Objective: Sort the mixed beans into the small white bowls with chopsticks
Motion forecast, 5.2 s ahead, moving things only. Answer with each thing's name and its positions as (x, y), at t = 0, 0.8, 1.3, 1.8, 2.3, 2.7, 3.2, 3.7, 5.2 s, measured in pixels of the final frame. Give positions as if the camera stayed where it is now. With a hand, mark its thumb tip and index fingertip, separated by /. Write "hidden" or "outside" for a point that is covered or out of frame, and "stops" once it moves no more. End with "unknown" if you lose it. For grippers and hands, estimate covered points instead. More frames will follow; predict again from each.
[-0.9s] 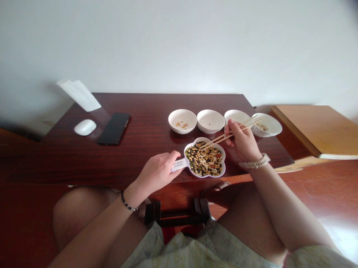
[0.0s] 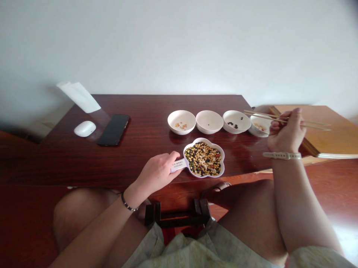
pair of wooden chopsticks: (286, 121) (277, 120) (243, 130) (225, 139) (223, 141) (225, 143) (226, 145) (225, 146) (221, 144)
right hand: (300, 109)/(287, 118) (287, 108)/(276, 117) (246, 114)/(240, 129) (222, 127)/(220, 142) (220, 128)/(220, 145) (223, 128)/(222, 145) (224, 130)/(223, 146) (223, 132)/(221, 148) (218, 131)/(217, 147)

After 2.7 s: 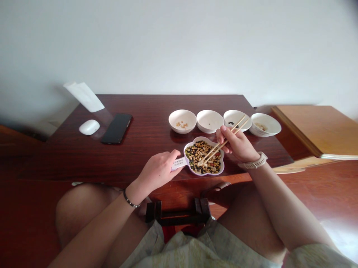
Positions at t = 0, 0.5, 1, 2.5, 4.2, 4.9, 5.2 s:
pair of wooden chopsticks: (224, 141) (225, 143) (224, 145) (220, 143) (268, 125) (234, 131) (233, 132)
right hand: (222, 127)/(221, 143) (222, 128)/(222, 144) (222, 130)/(220, 146) (217, 130)/(217, 145) (273, 109)/(266, 125) (233, 119)/(228, 133) (234, 117)/(231, 132)

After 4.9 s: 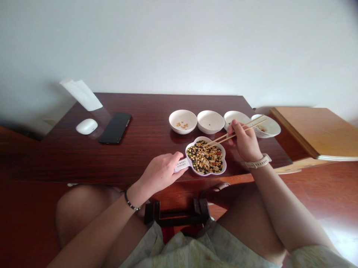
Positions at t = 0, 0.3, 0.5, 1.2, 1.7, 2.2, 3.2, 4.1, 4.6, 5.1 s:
pair of wooden chopsticks: (236, 132) (235, 133) (235, 133) (229, 135) (227, 136) (226, 137) (228, 138) (311, 126) (315, 130) (277, 125)
right hand: (235, 120)/(229, 134) (236, 118)/(233, 134) (236, 119)/(232, 134) (230, 122)/(225, 136) (228, 123)/(224, 137) (228, 123)/(224, 137) (228, 123)/(227, 138) (324, 118)/(315, 125) (333, 123)/(320, 129) (286, 108)/(280, 122)

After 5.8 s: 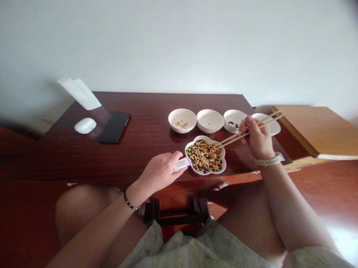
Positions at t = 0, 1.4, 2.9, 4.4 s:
pair of wooden chopsticks: (249, 130) (243, 130) (317, 125) (270, 123)
right hand: (249, 116)/(243, 133) (242, 118)/(236, 134) (345, 122)/(327, 126) (269, 106)/(267, 122)

